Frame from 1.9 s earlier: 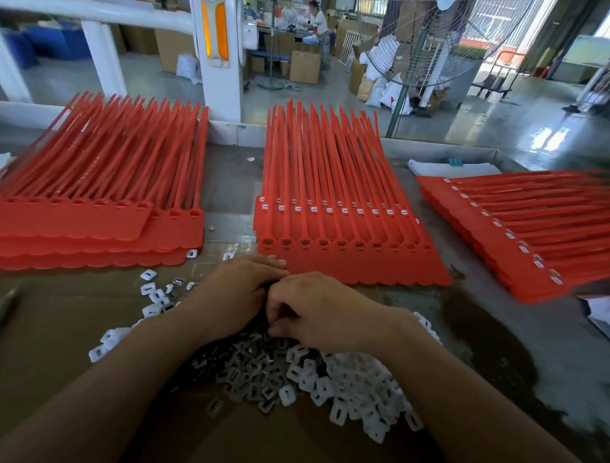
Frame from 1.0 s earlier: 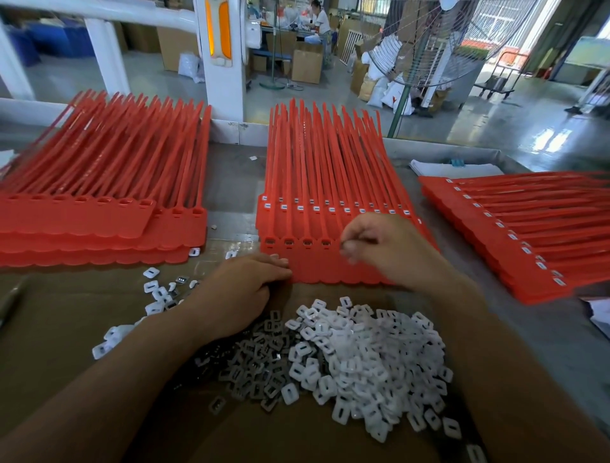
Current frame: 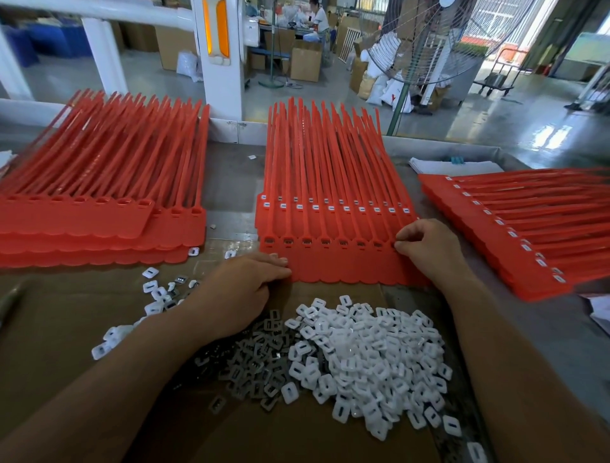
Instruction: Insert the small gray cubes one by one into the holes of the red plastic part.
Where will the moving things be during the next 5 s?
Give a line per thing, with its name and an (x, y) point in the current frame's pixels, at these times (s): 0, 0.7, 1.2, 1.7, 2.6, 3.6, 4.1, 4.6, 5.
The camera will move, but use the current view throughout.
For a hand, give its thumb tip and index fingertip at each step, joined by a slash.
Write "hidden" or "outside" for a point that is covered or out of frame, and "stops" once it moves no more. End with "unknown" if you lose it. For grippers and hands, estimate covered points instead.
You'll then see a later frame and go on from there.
small gray metal insert: hidden hidden hidden hidden (280, 315) (421, 231) (414, 241) stops
left hand: (260, 272)/(297, 253) (261, 269)/(300, 248) (269, 274)/(301, 267) (266, 276)/(307, 262) (271, 275)/(302, 270) (264, 266)/(300, 248) stops
right hand: (393, 242)/(394, 239) (308, 268)/(302, 271) (271, 306)/(258, 299) (295, 280)/(284, 279) (275, 307)/(273, 305) (419, 230)/(414, 224) (413, 240)/(408, 238) (412, 244)/(408, 241) (411, 237)/(411, 231)

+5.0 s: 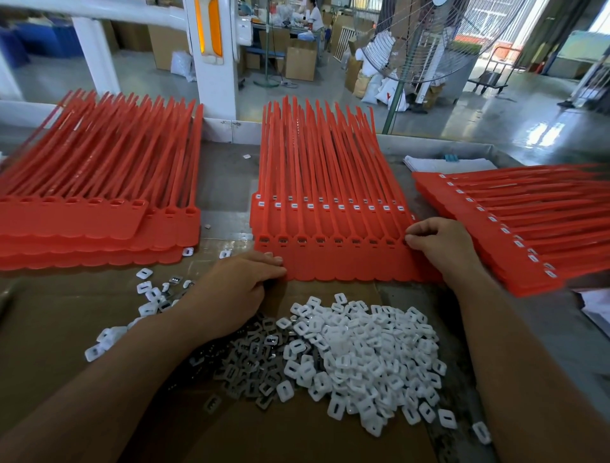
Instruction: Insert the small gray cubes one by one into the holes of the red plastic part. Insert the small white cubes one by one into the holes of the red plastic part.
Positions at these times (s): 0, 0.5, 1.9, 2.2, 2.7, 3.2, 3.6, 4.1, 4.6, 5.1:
small gray metal insert: hidden hidden (307, 269) (380, 228) (420, 238) (420, 241) stops
small white plastic insert: (340, 298) (340, 298) (340, 298) (340, 298) (340, 298) (340, 298) (340, 298) (340, 298) (338, 300) (316, 262)
right hand: (403, 238)/(402, 232) (289, 286)/(281, 284) (303, 264)/(294, 268) (376, 227)/(370, 227) (420, 239)/(412, 235) (418, 244)/(415, 235) (415, 236)/(410, 229) (343, 276)/(341, 278) (327, 301)/(330, 294) (310, 260)/(307, 259)

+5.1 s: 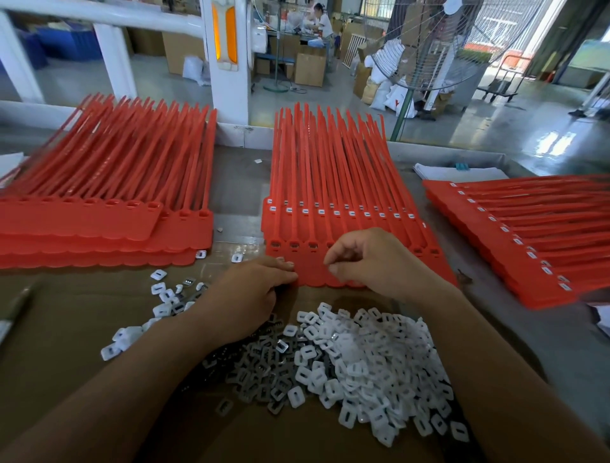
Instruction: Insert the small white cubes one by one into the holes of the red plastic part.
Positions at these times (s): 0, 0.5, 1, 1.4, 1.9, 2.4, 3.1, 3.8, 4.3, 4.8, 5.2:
small white plastic insert: (329, 267) (283, 241) (273, 245) stops
small white plastic insert: (324, 308) (324, 308) (324, 308) (324, 308) (324, 308) (324, 308) (325, 309) (304, 247) (293, 246) stops
right hand: (323, 265)/(320, 264) (279, 234)/(274, 240) (274, 238)/(269, 249) (271, 240)/(277, 230) (269, 237)/(278, 228) (295, 258)/(299, 259) (318, 309)/(315, 305) (301, 241)/(295, 247) (298, 237)/(294, 249) (289, 241)/(291, 232) (294, 237)/(292, 236)

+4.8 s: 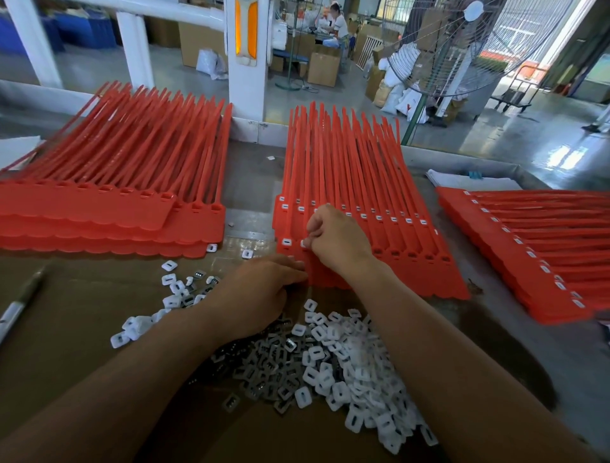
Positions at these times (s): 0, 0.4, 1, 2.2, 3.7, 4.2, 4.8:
small white plastic insert: hidden hidden hidden (347, 309) (325, 242) (322, 246) (322, 247)
right hand: (301, 238)/(304, 229) (306, 234)/(304, 233) (312, 241)/(309, 235) (344, 307)/(339, 304) (321, 237)/(319, 238) (318, 242)/(316, 242) (312, 246)/(324, 230)

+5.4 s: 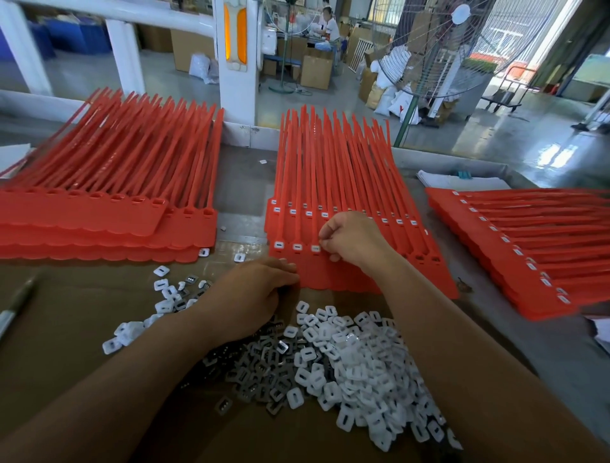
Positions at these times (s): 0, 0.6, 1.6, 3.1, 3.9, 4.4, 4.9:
small white plastic insert: hidden hidden (338, 286) (334, 249) stops
right hand: (320, 240)/(316, 237) (326, 289)/(322, 286) (331, 272)/(331, 282) (330, 246)/(328, 244) (327, 248)/(331, 246) (338, 240)/(332, 236) (368, 316)/(367, 307)

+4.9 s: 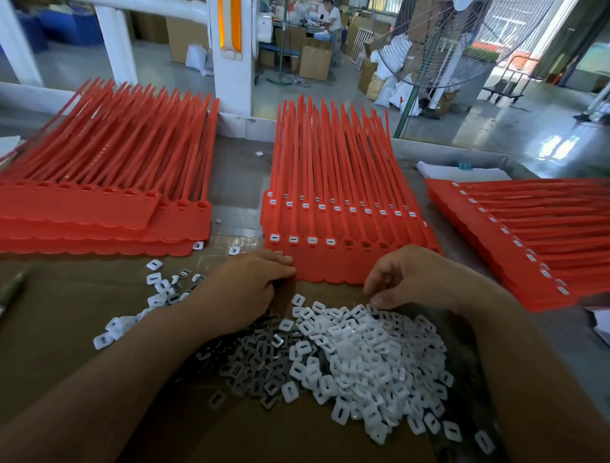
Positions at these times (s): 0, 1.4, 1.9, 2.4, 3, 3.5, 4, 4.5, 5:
small white plastic insert: (372, 307) (352, 240) stops
small white plastic insert: hidden hidden hidden hidden hidden hidden (374, 308) (384, 256) (380, 239)
right hand: (365, 308)/(363, 300) (349, 235)/(346, 233) (345, 238)/(344, 239) (341, 243)/(349, 233) (352, 237)/(353, 231) (385, 312)/(376, 294) (368, 313)/(371, 306) (376, 260)/(374, 252) (379, 235)/(375, 223)

